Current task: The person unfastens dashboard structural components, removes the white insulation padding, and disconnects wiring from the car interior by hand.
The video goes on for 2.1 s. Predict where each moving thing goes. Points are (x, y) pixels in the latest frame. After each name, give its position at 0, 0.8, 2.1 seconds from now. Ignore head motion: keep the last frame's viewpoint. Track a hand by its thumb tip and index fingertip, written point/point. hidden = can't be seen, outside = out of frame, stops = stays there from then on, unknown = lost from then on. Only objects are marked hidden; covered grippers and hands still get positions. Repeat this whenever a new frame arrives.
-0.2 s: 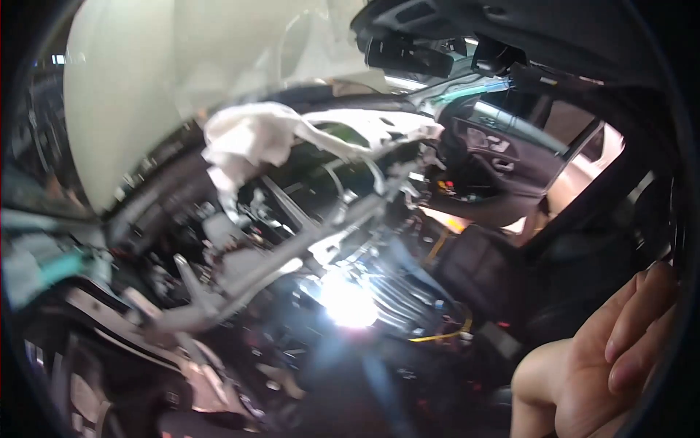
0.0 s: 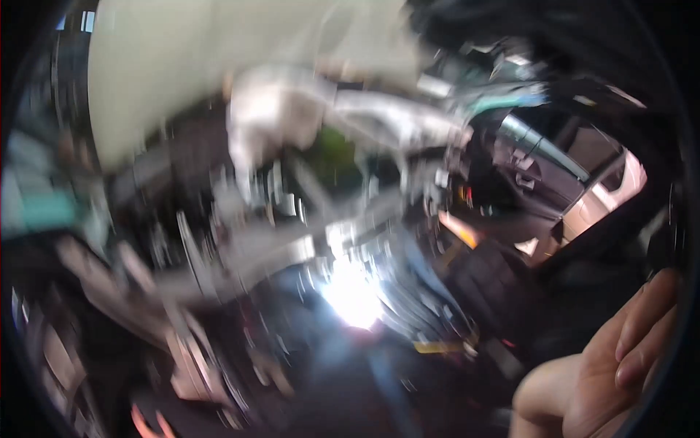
left hand: (153, 415)/(133, 405) (168, 404)/(144, 394) (163, 405)/(141, 395)

